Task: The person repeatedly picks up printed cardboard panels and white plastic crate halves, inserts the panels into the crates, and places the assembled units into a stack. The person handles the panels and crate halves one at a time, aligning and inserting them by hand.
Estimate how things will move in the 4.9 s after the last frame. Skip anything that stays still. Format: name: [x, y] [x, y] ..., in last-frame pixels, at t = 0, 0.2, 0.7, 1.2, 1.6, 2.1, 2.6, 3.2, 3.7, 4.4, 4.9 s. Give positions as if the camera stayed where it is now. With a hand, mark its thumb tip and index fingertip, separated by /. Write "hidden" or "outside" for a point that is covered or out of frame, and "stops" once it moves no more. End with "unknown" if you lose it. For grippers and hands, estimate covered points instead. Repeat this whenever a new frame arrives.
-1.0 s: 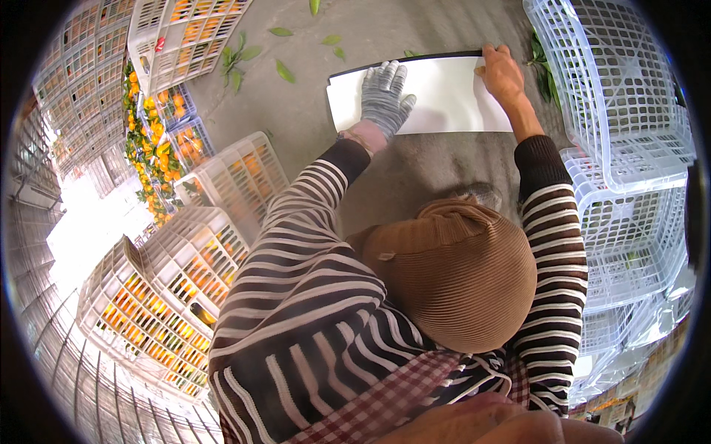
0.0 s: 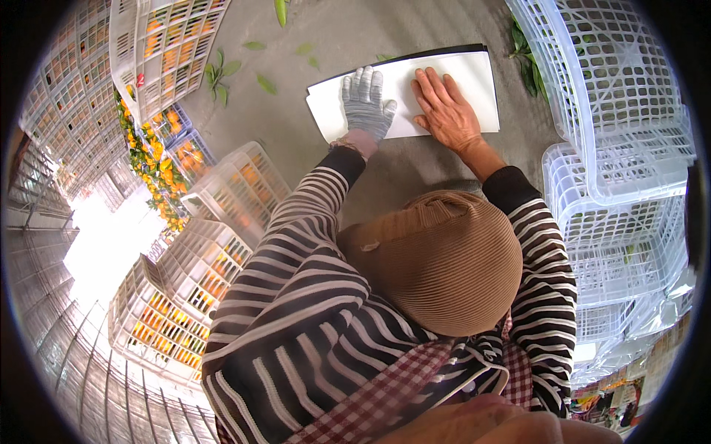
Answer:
left hand: [393, 104]/[378, 73] [394, 107]/[379, 75] [393, 107]/[378, 76] [391, 103]/[376, 74] [385, 100]/[364, 73] [368, 102]/[345, 79] [370, 107]/[347, 84] [363, 102]/[343, 81] [380, 96]/[360, 73] [346, 97]/[323, 83] [344, 100]/[323, 84]
right hand: [419, 117]/[418, 82] [421, 117]/[419, 84] [422, 117]/[418, 87] [420, 119]/[416, 87] [424, 109]/[416, 85] [396, 112]/[393, 84] [378, 118]/[377, 89] [441, 98]/[438, 72] [439, 91]/[437, 68] [413, 96]/[420, 70] [423, 88]/[424, 63]

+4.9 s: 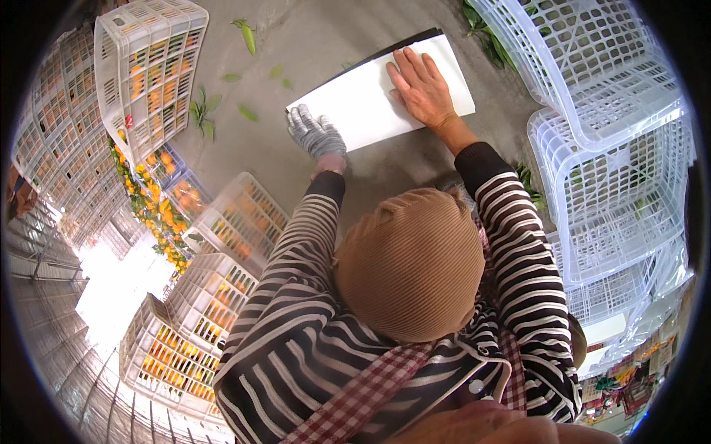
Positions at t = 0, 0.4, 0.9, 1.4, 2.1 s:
folded printed cardboard panel with white back: [380, 93] [380, 95] [378, 94] [375, 95] [374, 116]
left hand: [323, 117]/[301, 105] [342, 108]/[318, 94] [393, 104]/[374, 74] [359, 100]/[329, 81] [319, 142]/[284, 131]
right hand: [395, 89]/[390, 64] [405, 85]/[401, 62] [431, 88]/[432, 62] [431, 79]/[431, 54] [425, 117]/[418, 100]

